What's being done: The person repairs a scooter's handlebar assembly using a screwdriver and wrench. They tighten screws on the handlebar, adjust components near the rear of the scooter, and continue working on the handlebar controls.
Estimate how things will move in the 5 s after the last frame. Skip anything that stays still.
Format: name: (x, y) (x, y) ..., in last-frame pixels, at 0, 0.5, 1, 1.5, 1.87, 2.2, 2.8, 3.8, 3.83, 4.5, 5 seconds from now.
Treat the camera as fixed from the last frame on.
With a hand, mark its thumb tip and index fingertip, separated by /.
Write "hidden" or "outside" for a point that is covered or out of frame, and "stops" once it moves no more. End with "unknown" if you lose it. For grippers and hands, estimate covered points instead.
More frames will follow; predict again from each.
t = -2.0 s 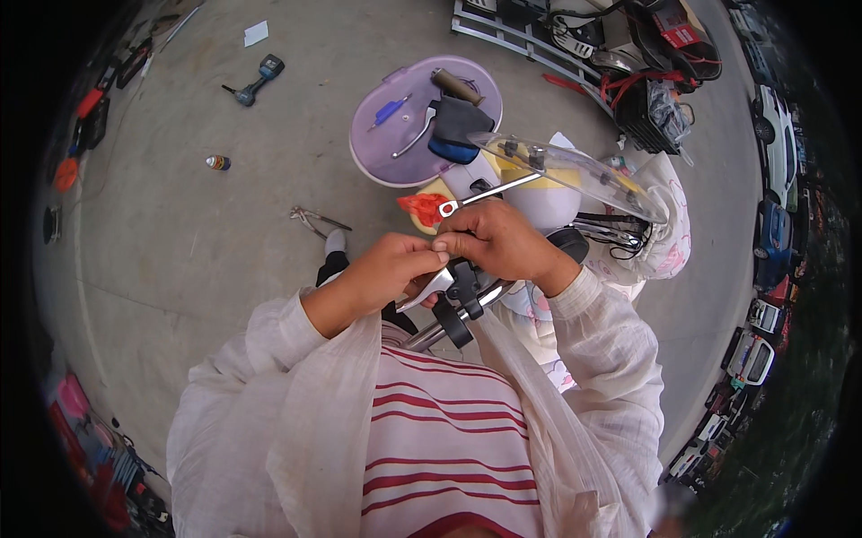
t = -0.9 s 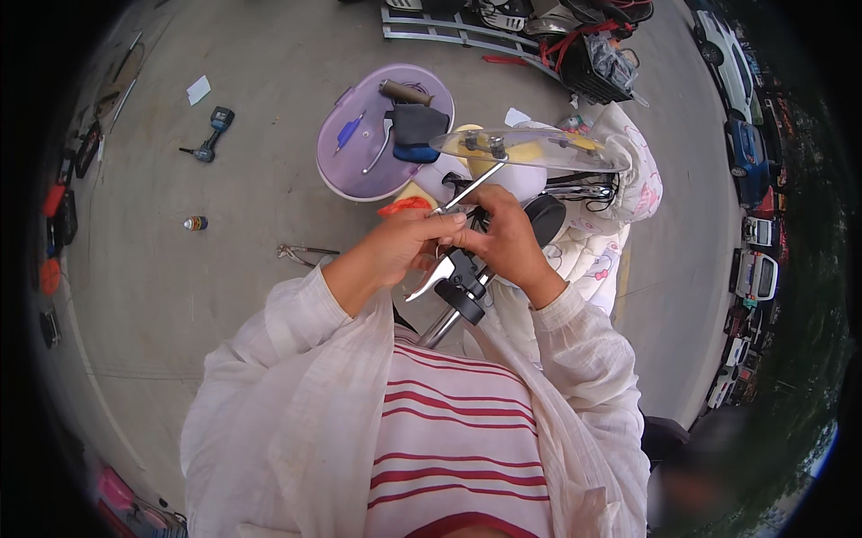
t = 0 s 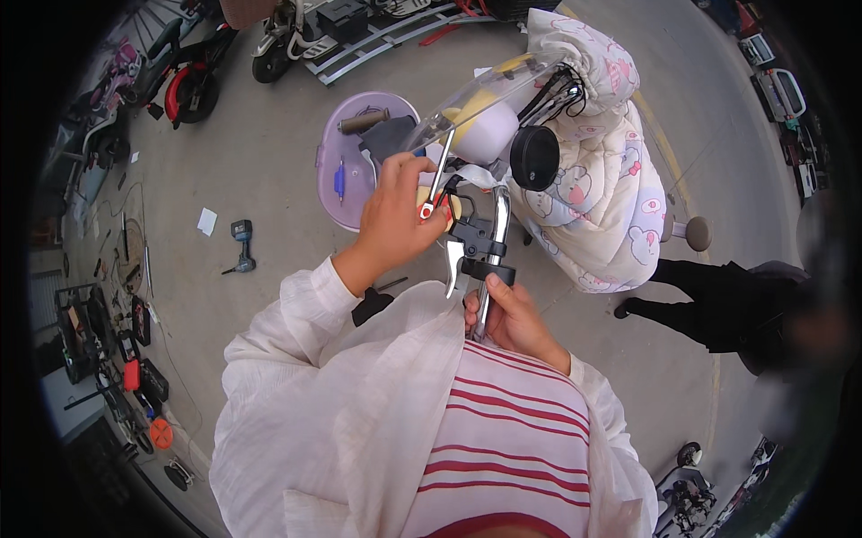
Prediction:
black handlebar switch housing: (488, 272) (488, 270) (488, 270) (488, 270) (488, 270) (488, 270) (492, 268) (482, 333) stops
left hand: (441, 208)/(436, 171) (438, 233)/(454, 217) (440, 243)/(438, 233) (434, 246)/(433, 241) (431, 239)/(437, 233) (405, 251)/(415, 247) (413, 230)/(419, 224) (454, 237)/(465, 245) (454, 238)/(466, 246) (472, 208)/(478, 223) (465, 183)/(475, 187)
right hand: (494, 274)/(481, 285) (452, 281)/(464, 270) (456, 257)/(446, 263) (457, 258)/(448, 262) (457, 256)/(444, 263) (457, 254)/(442, 259) (527, 266)/(521, 261) (478, 317)/(481, 314) (476, 318)/(481, 316) (478, 319)/(487, 323) (476, 324)/(482, 326)

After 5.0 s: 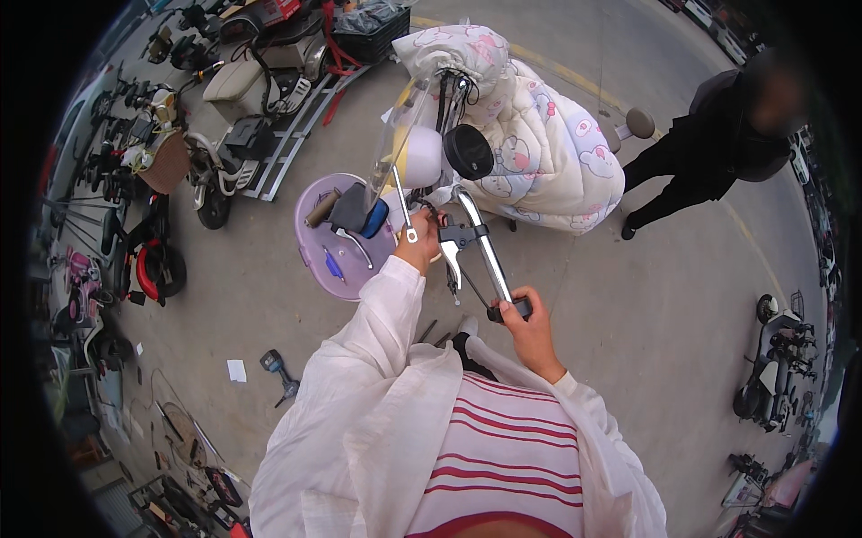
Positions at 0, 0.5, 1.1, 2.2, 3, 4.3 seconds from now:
black handlebar switch housing: (512, 309) (508, 317) (508, 323) (442, 306) (441, 298) (455, 287)
left hand: (427, 209)/(438, 206) (420, 196)/(425, 202) (438, 215)/(442, 225) (506, 235)/(488, 247) (440, 259)/(436, 230) (346, 263)/(343, 259)
right hand: (501, 303)/(507, 303) (494, 313)/(502, 307) (491, 320)/(514, 303) (429, 310)/(446, 295) (474, 219)/(471, 229) (510, 238)/(493, 247)

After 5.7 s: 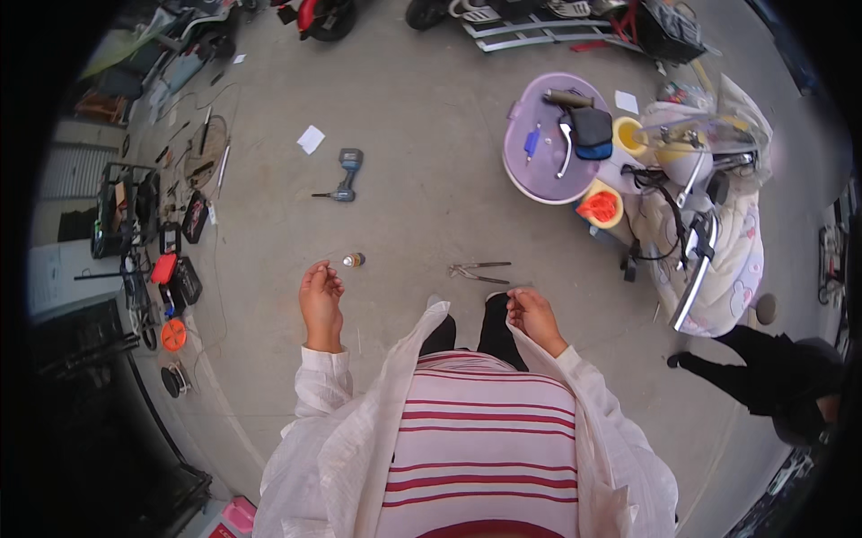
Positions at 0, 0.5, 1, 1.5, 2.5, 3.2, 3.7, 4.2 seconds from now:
orange T-handle hex wrench: hidden hidden hidden hidden (656, 304) (656, 304) (681, 329) (714, 367)
left hand: (327, 264)/(331, 259) (281, 302)/(286, 296) (288, 293)/(293, 286) (339, 246)/(348, 242) (742, 294)/(741, 301) unknown
right hand: (522, 293)/(513, 296) (468, 287)/(462, 294) (476, 311)/(471, 317) (506, 338)/(498, 340) (641, 368)/(639, 368) (651, 311)/(652, 309) (633, 342)/(635, 339) (708, 376)/(707, 369)

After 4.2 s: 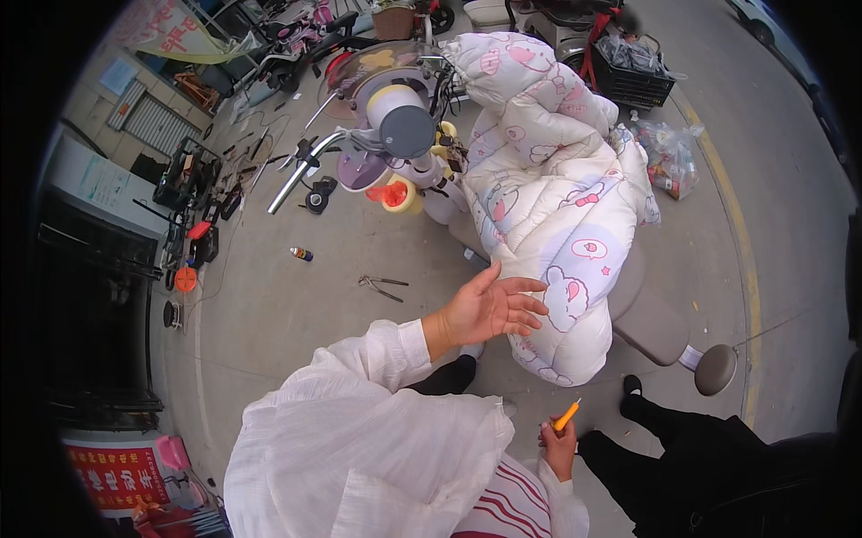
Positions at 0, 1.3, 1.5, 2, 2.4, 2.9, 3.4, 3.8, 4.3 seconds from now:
orange T-handle hex wrench: (566, 417) (366, 209) (358, 217) (355, 202) (362, 202) (359, 203) (364, 198) (382, 215) (369, 202)
left hand: (495, 257)/(544, 286) (336, 178)/(345, 175) (329, 185)/(338, 183) (411, 209)/(397, 207) (415, 196)/(409, 206) (408, 193)/(406, 199) (412, 190)/(407, 199) (361, 215)/(365, 200) (347, 219)/(352, 208)
right hand: (544, 425)/(552, 417) (365, 211)/(361, 209) (362, 211)/(347, 218) (372, 208)/(358, 216) (374, 225)/(367, 229) (380, 231)/(379, 227) (377, 221)/(375, 228) (371, 205)/(362, 226) (368, 195)/(367, 206)

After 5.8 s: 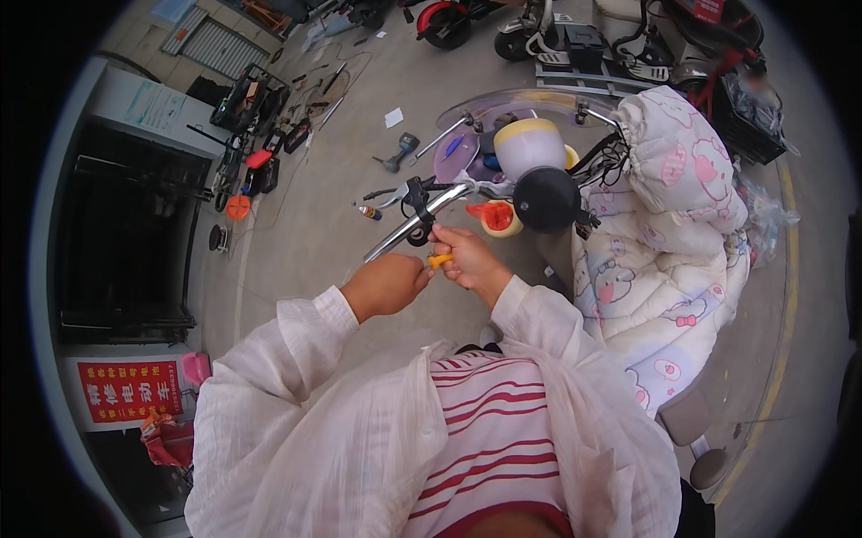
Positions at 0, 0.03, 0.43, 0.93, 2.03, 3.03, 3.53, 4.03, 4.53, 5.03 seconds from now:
orange T-handle hex wrench: (440, 258) (440, 258) (444, 260) (465, 243) (479, 242) (472, 248) (449, 253) (450, 252) (448, 230) (457, 244)
left hand: (432, 276)/(411, 284) (431, 276)/(411, 285) (432, 276)/(419, 285) (491, 259)/(492, 257) (395, 259)/(396, 255) (440, 273)/(445, 253) (417, 287)/(420, 277) (418, 281)/(418, 276) (458, 268)/(437, 262) (440, 275)/(433, 273)
right hand: (438, 224)/(434, 239) (438, 225)/(435, 240) (440, 225)/(439, 241) (444, 244)/(460, 241) (488, 231)/(484, 234) (464, 256)/(478, 245) (457, 237)/(439, 244) (458, 233)/(440, 241) (455, 224)/(438, 230) (442, 235)/(447, 238)

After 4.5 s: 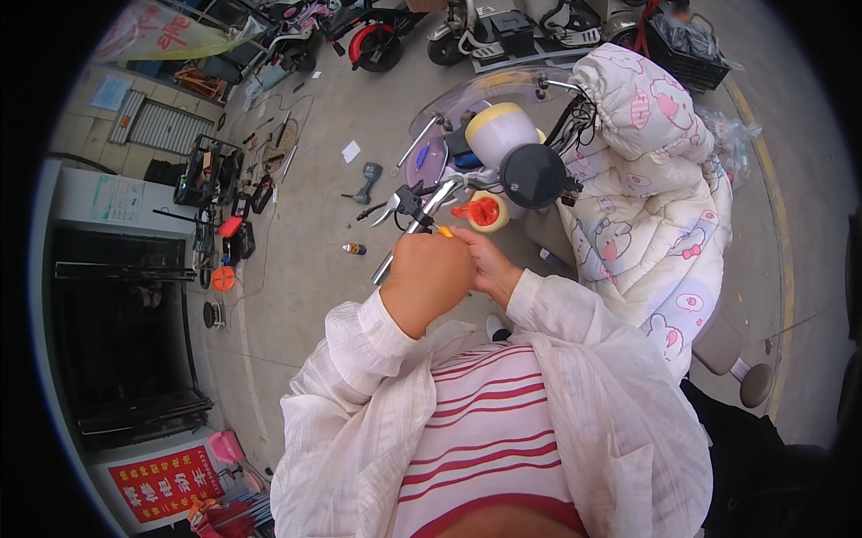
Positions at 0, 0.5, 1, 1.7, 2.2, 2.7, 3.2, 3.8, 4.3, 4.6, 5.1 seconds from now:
orange T-handle hex wrench: (446, 233) (456, 246) (460, 244) (526, 276) (502, 271) (500, 275) (489, 286) (497, 283) (494, 275) (494, 283) (521, 276)
silver brake lever with black clamp: (397, 202) (397, 202) (397, 202) (397, 202) (413, 208) (411, 207) (411, 208) (415, 207) (415, 209) (400, 209) (405, 203)
left hand: (468, 264)/(447, 264) (449, 281)/(441, 281) (509, 214)/(509, 203) (380, 241)/(375, 223) (428, 228)/(413, 185) (425, 227)/(414, 188) (428, 225)/(415, 187) (433, 223)/(413, 189) (433, 225)/(412, 191) (406, 225)/(396, 196) (387, 230)/(387, 225)
right hand: (449, 227)/(434, 237) (441, 240)/(446, 242) (470, 256)/(474, 247) (541, 255)/(528, 264) (516, 258)/(505, 259) (511, 257)/(488, 263) (485, 294)/(486, 262) (483, 306)/(491, 269) (506, 284)/(497, 265) (491, 292)/(497, 272) (512, 283)/(514, 278)

